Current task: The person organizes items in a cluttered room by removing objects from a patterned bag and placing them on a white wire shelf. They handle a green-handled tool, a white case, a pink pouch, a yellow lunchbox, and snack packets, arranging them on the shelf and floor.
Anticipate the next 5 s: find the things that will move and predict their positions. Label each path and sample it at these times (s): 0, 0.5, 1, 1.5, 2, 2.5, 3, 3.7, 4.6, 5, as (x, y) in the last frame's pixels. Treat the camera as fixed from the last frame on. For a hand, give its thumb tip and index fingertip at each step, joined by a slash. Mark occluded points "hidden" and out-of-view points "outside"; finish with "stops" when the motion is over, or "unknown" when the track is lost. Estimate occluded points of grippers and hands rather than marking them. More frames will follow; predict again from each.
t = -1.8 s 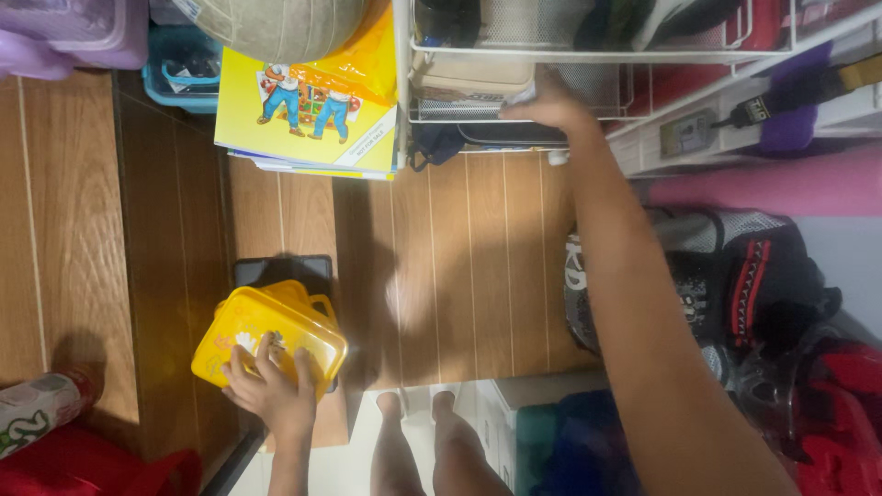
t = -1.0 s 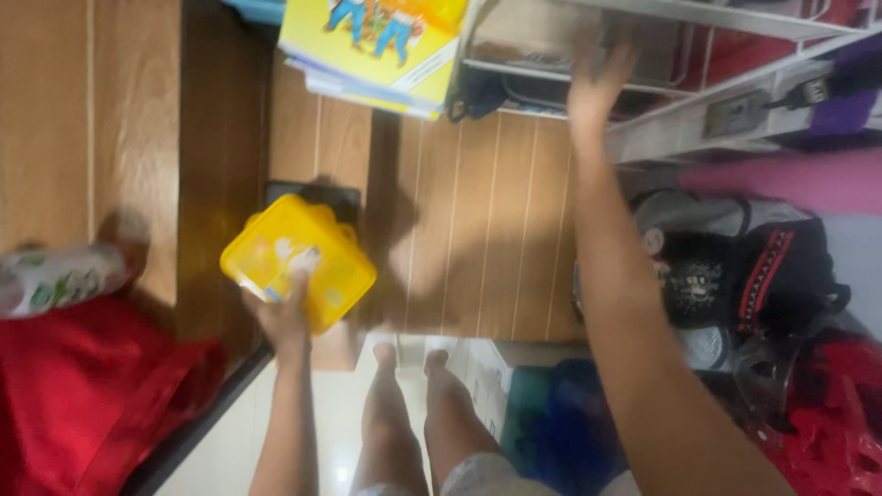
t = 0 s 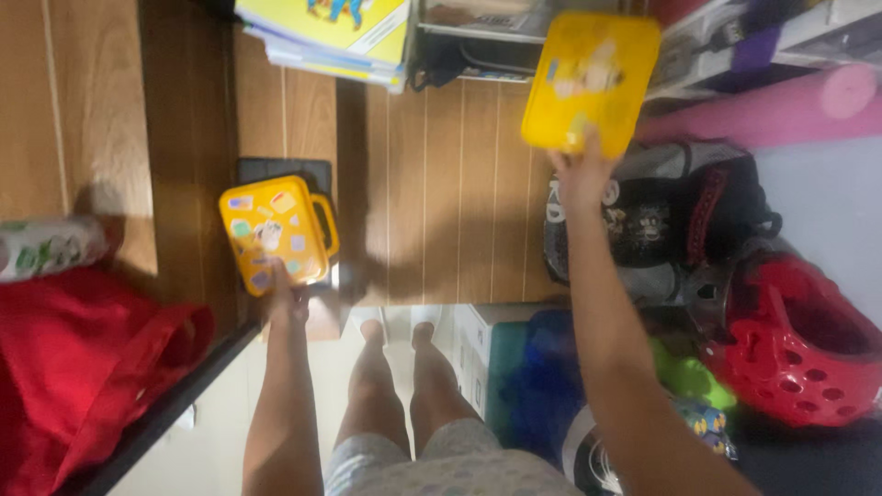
yellow flat lunchbox: (590, 83) outside outside outside outside hidden hidden hidden hidden hidden
orange-yellow lunchbox with handle and stickers: (274, 234) (271, 240) (284, 220) (384, 187) (518, 99) (618, 52) outside outside stops
tablet in dark folio cover: (287, 174) (287, 174) (287, 174) (287, 174) (287, 174) (287, 174) (287, 174) (287, 174) (286, 223) (293, 219)
left hand: (273, 258)/(270, 270) (279, 257)/(255, 265) (284, 238)/(283, 224) (365, 197)/(381, 184) (493, 127)/(502, 118) (546, 132)/(526, 115) (438, 219)/(434, 212) (403, 232)/(396, 223) (293, 269)/(247, 267) (287, 259)/(238, 276)
right hand: (591, 130)/(600, 119) outside/(656, 0) outside outside (577, 129)/(585, 109) (631, 98)/(650, 81) outside outside (492, 144)/(508, 129) (327, 262)/(340, 233)

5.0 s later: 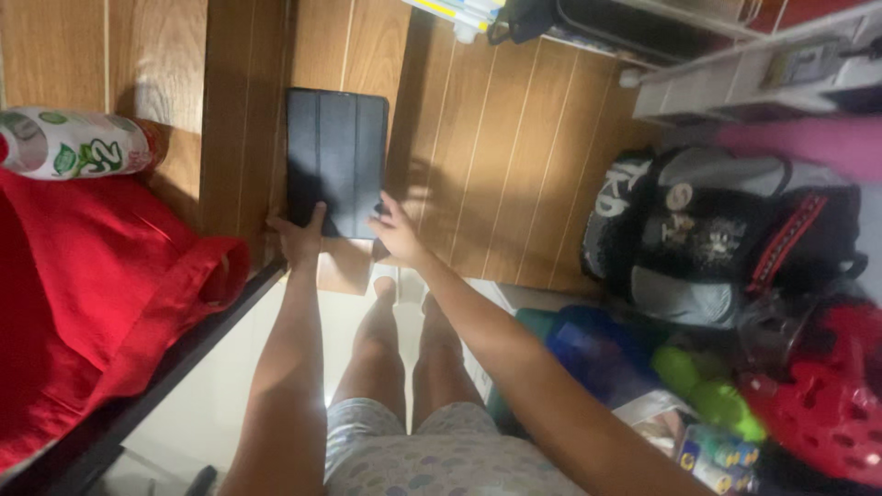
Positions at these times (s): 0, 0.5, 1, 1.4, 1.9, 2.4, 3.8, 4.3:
tablet in dark folio cover: (336, 164) (375, 184) (551, 158) (737, 40) outside outside hidden hidden
left hand: (325, 206)/(270, 214) (353, 214)/(331, 208) (500, 218)/(491, 197) (397, 138)/(380, 99) (386, 127)/(392, 100) (381, 131)/(386, 106) (477, 195)/(481, 163) (477, 148)/(485, 132)
right hand: (368, 217)/(385, 189) (413, 215)/(420, 200) (561, 245)/(566, 231) (715, 134)/(720, 132) outside (748, 43)/(742, 37) (647, 46)/(639, 54) (674, 26)/(662, 23)

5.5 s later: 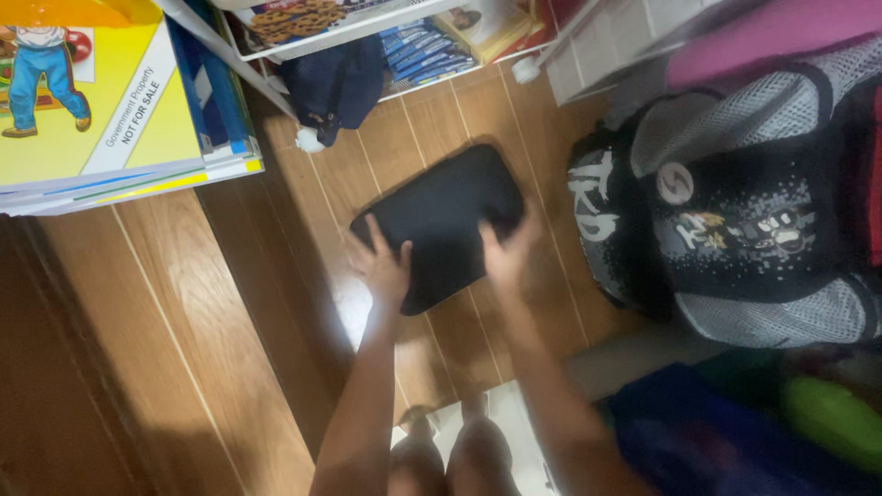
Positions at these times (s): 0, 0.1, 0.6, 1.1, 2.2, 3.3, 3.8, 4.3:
black zippered case: (441, 227) (441, 224) (456, 256) stops
bunch of blue snack packets: (422, 51) (422, 51) (422, 51) (406, 47) (398, 42) (475, 342) outside hidden
left hand: (410, 240)/(367, 215) (416, 232)/(383, 207) (420, 228)/(388, 204) (417, 229)/(386, 205) (416, 230)/(385, 204) (403, 368)/(344, 214) unknown
right hand: (482, 222)/(528, 200) (473, 187)/(509, 152) (424, 82)/(452, 39) (421, 77)/(412, 20) (408, 46)/(399, 17) (536, 342)/(503, 289) outside unknown

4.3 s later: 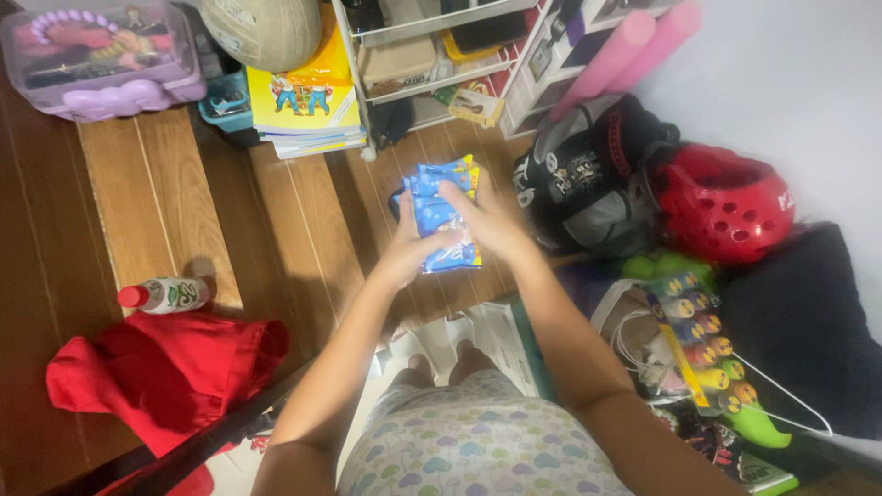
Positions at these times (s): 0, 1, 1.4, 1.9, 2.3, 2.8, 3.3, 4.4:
bunch of blue snack packets: (444, 214) (519, 182) (553, 69) outside outside outside outside outside
small navy and white carton: hidden hidden outside outside outside outside outside (409, 32)
left hand: (459, 237)/(427, 183) (490, 169)/(503, 155) (571, 91)/(536, 0) outside outside outside outside (414, 61)/(397, 26)
right hand: (448, 189)/(464, 168) (518, 140)/(514, 112) (536, 133)/(523, 80) outside outside outside outside unknown

